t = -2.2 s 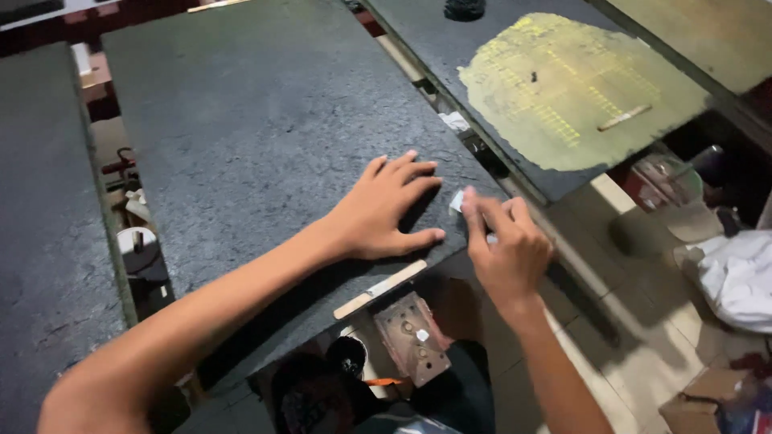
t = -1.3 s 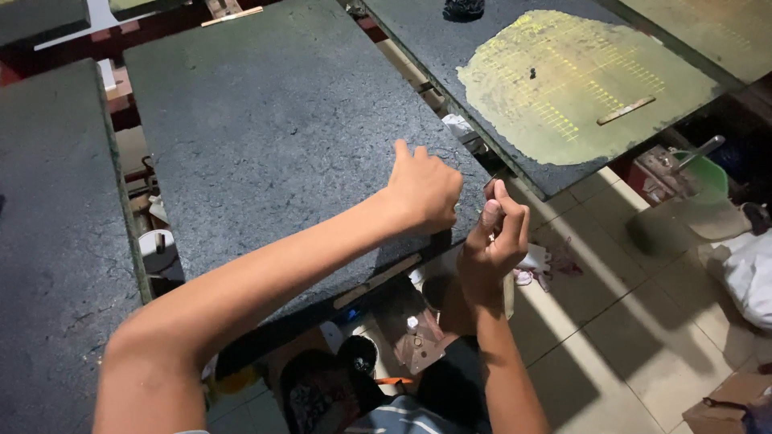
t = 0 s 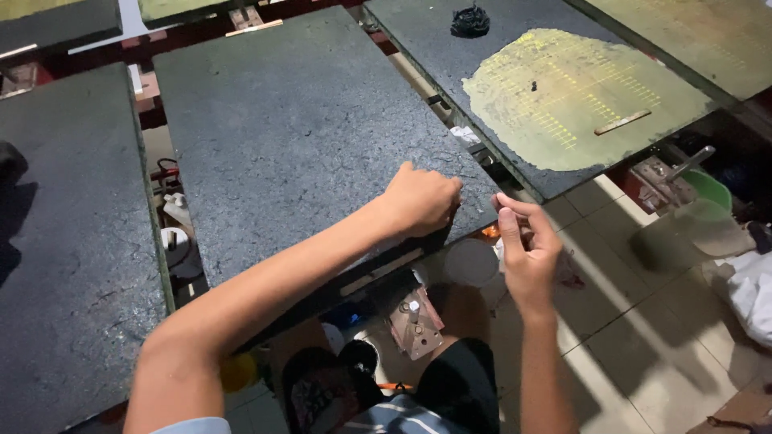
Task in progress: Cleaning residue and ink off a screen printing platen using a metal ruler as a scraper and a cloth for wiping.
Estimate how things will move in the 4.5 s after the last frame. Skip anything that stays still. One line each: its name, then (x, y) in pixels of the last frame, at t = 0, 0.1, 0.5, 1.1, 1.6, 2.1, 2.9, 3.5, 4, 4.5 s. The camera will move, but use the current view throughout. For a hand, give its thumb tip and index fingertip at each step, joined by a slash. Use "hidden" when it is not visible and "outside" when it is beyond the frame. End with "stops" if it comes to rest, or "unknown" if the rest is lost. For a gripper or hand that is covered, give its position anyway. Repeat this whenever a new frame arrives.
long metal ruler: (526, 239) (525, 239) (604, 193) (590, 172) (607, 189) (642, 246) (584, 183) (598, 195) (606, 281) (550, 285)
left hand: (447, 212)/(448, 200) (450, 203)/(445, 196) (456, 200)/(434, 200) (455, 197)/(433, 198) (447, 159)/(426, 175) (461, 199)/(434, 200) (452, 199)/(436, 198) (455, 187)/(433, 195) (464, 209)/(431, 182) (455, 205)/(435, 200)
right hand: (503, 207)/(499, 193) (494, 213)/(492, 198) (478, 224)/(481, 208) (467, 221)/(474, 205) (496, 201)/(497, 188) (524, 205)/(535, 190) (467, 218)/(476, 203) (470, 218)/(477, 208) (541, 242)/(549, 225) (535, 287)/(532, 278)

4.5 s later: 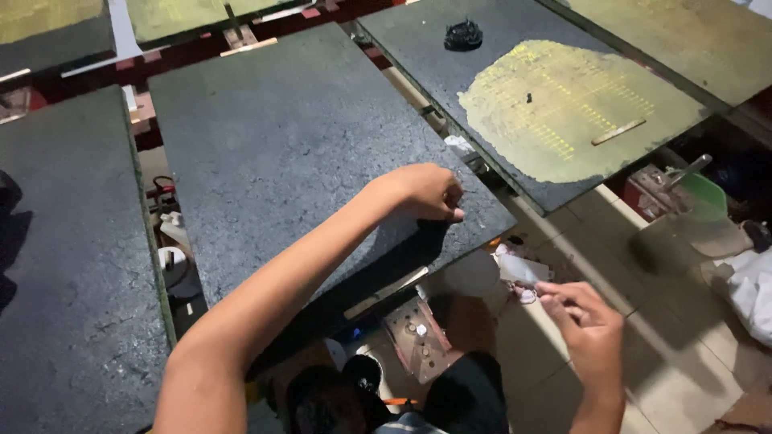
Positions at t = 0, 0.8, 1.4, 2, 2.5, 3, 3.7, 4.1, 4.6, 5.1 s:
long metal ruler: (561, 295) (552, 288) (546, 307) (594, 284) (588, 283) (596, 269) (596, 226) (595, 237) (593, 267) (575, 279)
left hand: (461, 216)/(440, 212) (465, 205)/(440, 204) (451, 221)/(451, 217) (456, 212)/(446, 205) (456, 213)/(446, 202) (457, 211)/(446, 201) (457, 207)/(445, 200) (455, 210)/(445, 202) (450, 208)/(447, 202) (449, 203)/(448, 197)
right hand: (546, 298)/(542, 288) (536, 269)/(542, 236) (512, 254)/(511, 232) (473, 222)/(475, 209) (475, 224)/(474, 211) (475, 223)/(470, 210) (475, 216)/(468, 202) (478, 225)/(470, 208) (477, 221)/(475, 207) (471, 237)/(465, 221)

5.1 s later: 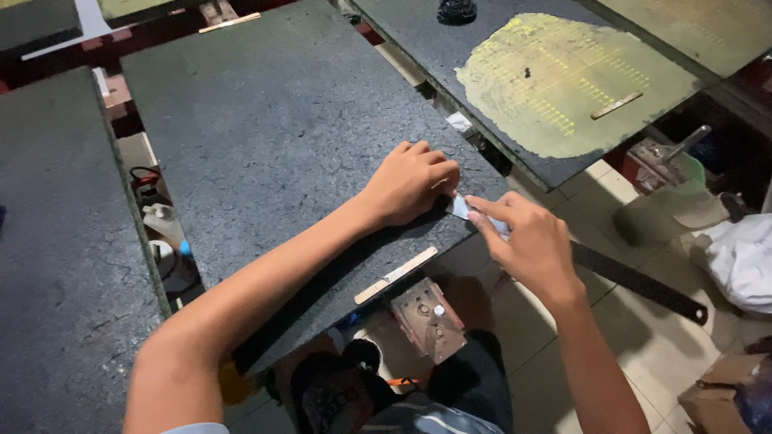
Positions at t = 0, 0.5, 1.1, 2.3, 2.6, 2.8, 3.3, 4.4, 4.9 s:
long metal ruler: (581, 257) (567, 263) (576, 270) (605, 217) (611, 193) (608, 188) (609, 197) (555, 277) (549, 305)
left hand: (449, 186)/(448, 180) (451, 185)/(445, 179) (450, 184)/(441, 179) (451, 186)/(453, 181) (449, 191)/(446, 182) (451, 192)/(444, 186) (455, 189)/(441, 185) (408, 131)/(418, 99) (323, 100)/(308, 86)
right hand: (475, 219)/(467, 203) (474, 198)/(475, 182) (486, 195)/(491, 180) (490, 224)/(486, 208) (488, 217)/(484, 207) (484, 211)/(483, 203) (488, 203)/(483, 199) (549, 261)/(541, 247) (535, 297)/(528, 290)

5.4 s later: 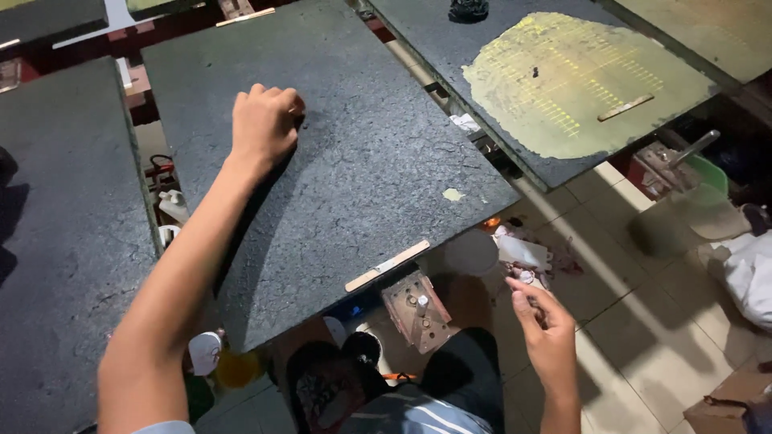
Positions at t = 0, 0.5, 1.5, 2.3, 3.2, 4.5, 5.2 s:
long metal ruler: (534, 309) (593, 251) (570, 262) (524, 172) (567, 311) (589, 279) (606, 277)
left hand: (286, 116)/(297, 114) (308, 127)/(306, 92) (441, 179)/(447, 170) (387, 99)/(420, 152) (429, 173)/(434, 160) stops
right hand: (516, 294)/(507, 282) (488, 207)/(495, 190) (474, 214)/(481, 206) (388, 138)/(384, 88) (482, 238)/(471, 217) (485, 213)/(480, 207) (483, 199)/(482, 194)

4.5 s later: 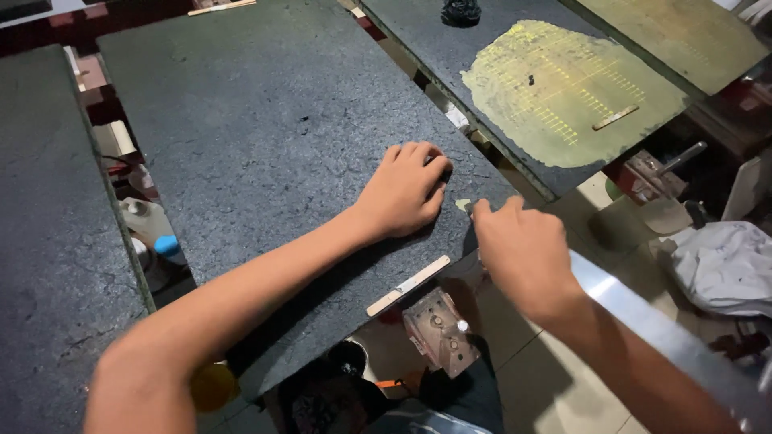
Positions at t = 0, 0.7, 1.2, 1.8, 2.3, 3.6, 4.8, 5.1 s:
long metal ruler: (609, 293) (632, 293) (584, 301) (575, 291) (609, 298) (578, 298) (571, 303) (623, 315)
left hand: (441, 185)/(444, 173) (440, 188)/(444, 173) (441, 188)/(442, 174) (437, 181)/(441, 157) (436, 182)/(439, 164) stops
right hand: (499, 227)/(492, 220) (502, 214)/(497, 208) (495, 232)/(492, 216) (483, 208)/(486, 194) (492, 221)/(487, 217) (482, 206)/(483, 196) (483, 201)/(489, 197) (496, 216)/(486, 214)

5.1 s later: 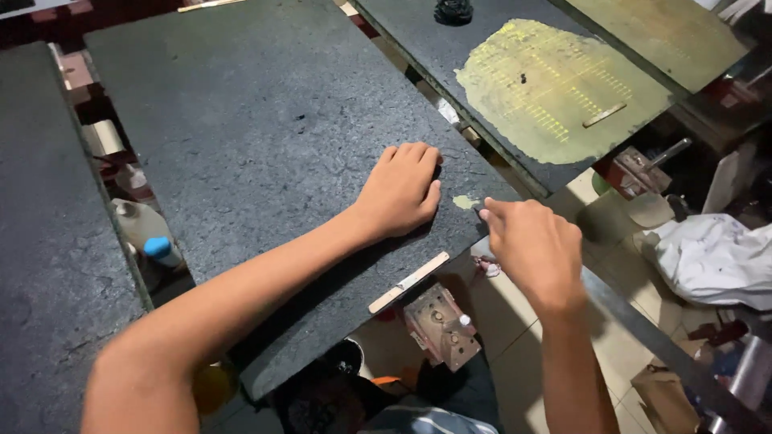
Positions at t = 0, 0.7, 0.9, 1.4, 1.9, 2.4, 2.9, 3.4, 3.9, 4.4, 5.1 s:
long metal ruler: (618, 309) (574, 291) (569, 295) (612, 302) (553, 304) (627, 313) (576, 297) (610, 295) (567, 300) (553, 304) (591, 308)
right hand: (494, 215)/(484, 213) (484, 212)/(485, 205) (481, 210)/(484, 202) (486, 216)/(478, 209) (471, 212)/(479, 203) (496, 210)/(495, 206) (478, 207)/(488, 213) (491, 206)/(489, 200) (477, 213)/(487, 223) (482, 206)/(483, 199) (478, 206)/(486, 215)

